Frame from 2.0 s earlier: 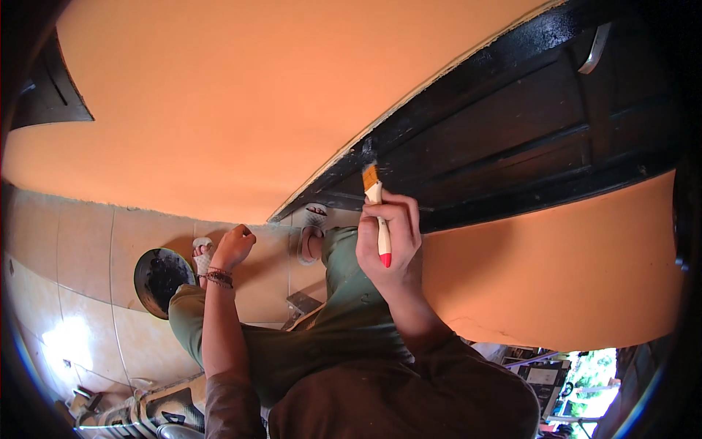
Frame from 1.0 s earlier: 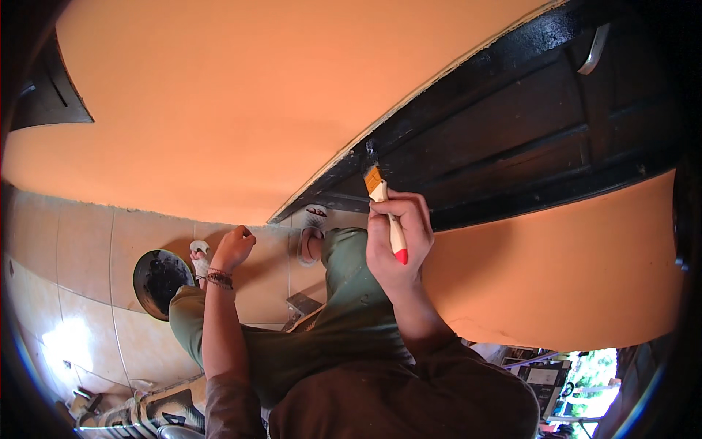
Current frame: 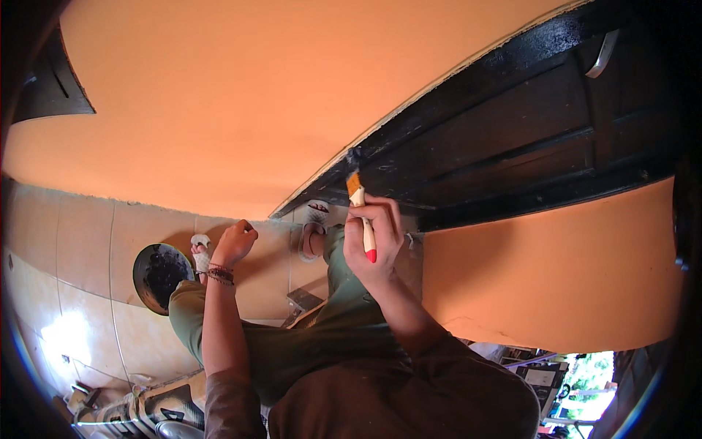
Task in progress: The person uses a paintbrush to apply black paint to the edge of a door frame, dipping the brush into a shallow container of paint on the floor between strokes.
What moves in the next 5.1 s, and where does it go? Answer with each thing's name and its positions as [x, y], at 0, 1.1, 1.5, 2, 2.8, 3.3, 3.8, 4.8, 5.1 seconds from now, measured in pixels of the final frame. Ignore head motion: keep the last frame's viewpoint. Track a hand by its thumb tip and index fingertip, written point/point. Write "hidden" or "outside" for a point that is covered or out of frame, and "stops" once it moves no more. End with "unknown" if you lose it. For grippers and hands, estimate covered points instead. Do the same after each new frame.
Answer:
paintbrush with white red-tipped handle: [359, 203] [367, 234] [358, 249] [378, 227] [375, 210] [373, 208] [365, 199] [367, 205] [361, 194]
left hand: [252, 230]/[250, 230] [254, 230]/[252, 230] [257, 243]/[254, 245] [268, 240]/[265, 240] stops
right hand: [359, 210]/[360, 207] [371, 234]/[374, 232] [371, 231]/[362, 238] [404, 216]/[371, 224] [361, 220]/[368, 213] [355, 212]/[364, 209] [354, 203]/[362, 200] [357, 208]/[365, 205] [351, 197]/[356, 194]

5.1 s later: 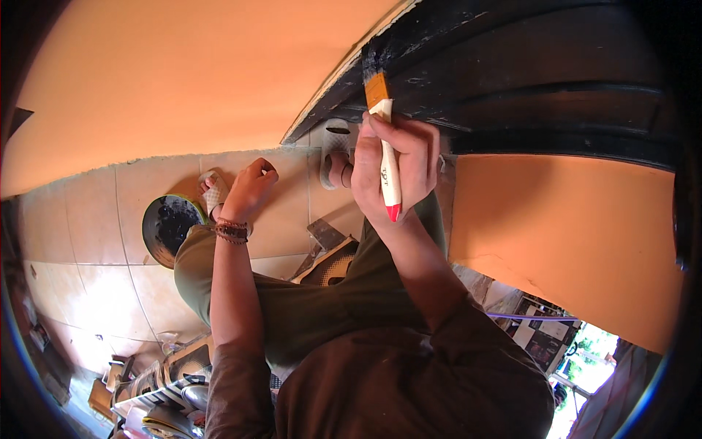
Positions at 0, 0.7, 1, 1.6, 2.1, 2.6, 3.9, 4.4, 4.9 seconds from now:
paintbrush with white red-tipped handle: [383, 119] [400, 123] [388, 135] [391, 136] [399, 132] [398, 124] [397, 133] [402, 139] [408, 126]
right hand: [368, 122]/[376, 118] [385, 134]/[395, 127] [373, 140]/[379, 131] [377, 148]/[390, 140] [389, 141]/[396, 132] [388, 137]/[395, 127] [389, 144]/[394, 135] [388, 145]/[399, 138] [399, 135]/[406, 126]

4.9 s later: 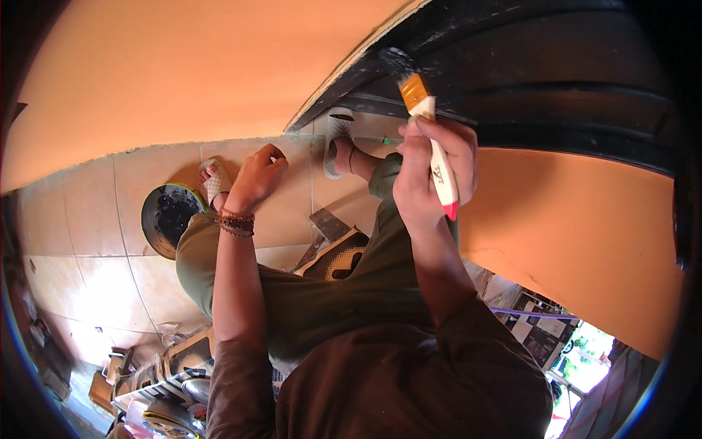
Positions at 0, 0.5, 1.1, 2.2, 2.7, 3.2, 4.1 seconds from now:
paintbrush with white red-tipped handle: [424, 116] [418, 107] [448, 128] [489, 59] [453, 89] [456, 70] [567, 85]
left hand: [282, 158]/[280, 159] [282, 159]/[280, 159] [279, 156]/[278, 156] [275, 184]/[274, 180] [305, 199]/[308, 198] [317, 177]/[316, 178] [332, 163]/[331, 161]
right hand: [414, 125]/[424, 117] [415, 127]/[414, 117] [437, 154]/[438, 146] [475, 75]/[480, 70] [431, 111]/[439, 102] [445, 93]/[452, 92] [535, 103]/[572, 121]

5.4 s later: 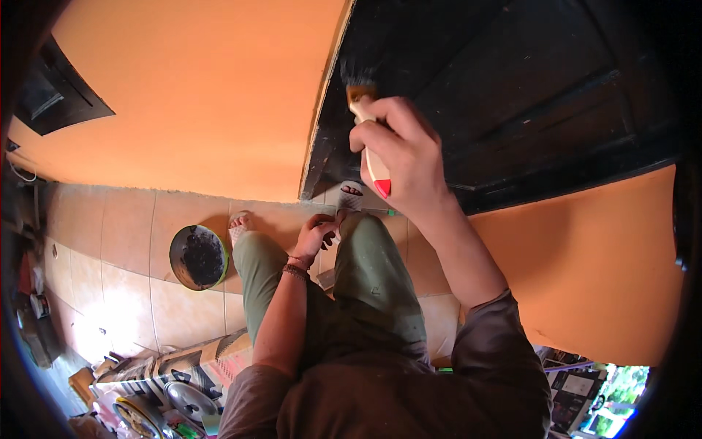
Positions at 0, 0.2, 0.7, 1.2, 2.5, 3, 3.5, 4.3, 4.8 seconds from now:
paintbrush with white red-tipped handle: [365, 119] [386, 88] [354, 138] [356, 135] [410, 93] [405, 119] [401, 140] [404, 148] [377, 154]
left hand: [335, 221]/[336, 217] [332, 221]/[333, 218] [331, 218]/[332, 216] [332, 215]/[332, 214] [321, 214]/[322, 214] [318, 217]/[319, 217] stops
right hand: [372, 141]/[366, 139] [390, 115]/[389, 109] [368, 146]/[365, 143] [362, 152]/[355, 147] [393, 100]/[408, 106] [384, 124]/[398, 131] [382, 136]/[396, 139] [397, 142]/[410, 144] [366, 151]/[381, 157]

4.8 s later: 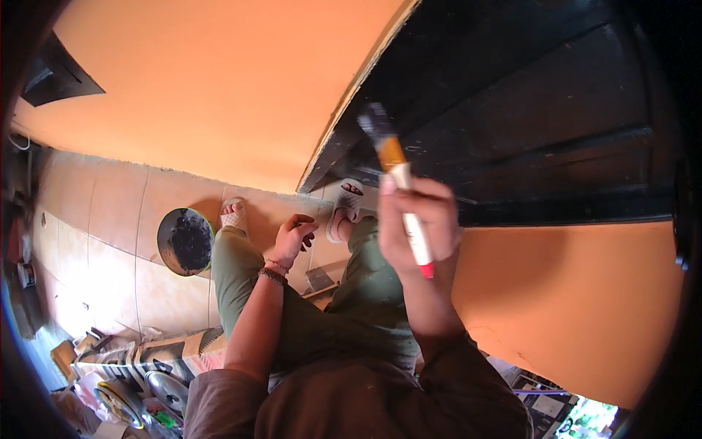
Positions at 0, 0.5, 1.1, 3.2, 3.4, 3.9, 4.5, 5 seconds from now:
paintbrush with white red-tipped handle: [400, 180] [403, 165] [389, 163] [409, 148] [376, 168] [403, 157] [445, 155] [354, 166]
right hand: [388, 174]/[405, 185] [384, 160]/[394, 170] [384, 163]/[395, 172] [388, 145]/[397, 153] [376, 171]/[377, 168] [392, 165]/[390, 165] [433, 151]/[438, 155] [346, 171]/[347, 174]

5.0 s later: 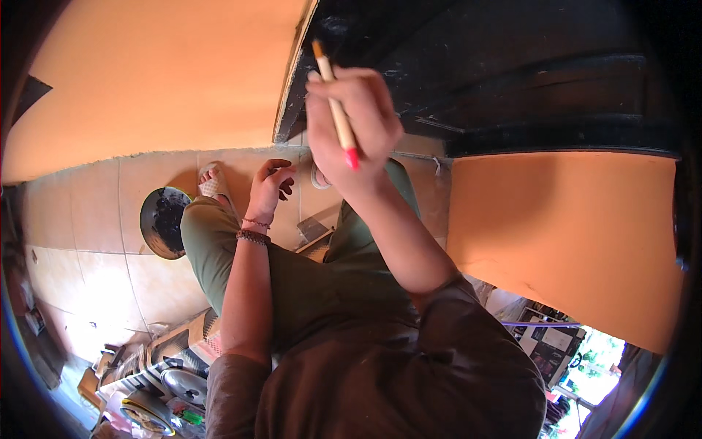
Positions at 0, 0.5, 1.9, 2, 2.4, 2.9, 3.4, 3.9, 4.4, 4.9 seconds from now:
paintbrush with white red-tipped handle: [329, 79] [362, 79] [409, 205] [426, 207] [594, 286] [607, 290] outside hidden hidden [660, 289]
left hand: [292, 165]/[292, 164] [292, 165]/[292, 165] [306, 270]/[302, 271] [324, 278]/[317, 272] [492, 419]/outside [491, 347]/[516, 299] outside/[436, 399] unknown
right hand: [321, 88]/[323, 88] [338, 88]/[345, 85] [421, 191]/[402, 193] [446, 194]/[421, 195] [569, 340]/[584, 274] [582, 358]/[604, 238] outside/[352, 417] unknown

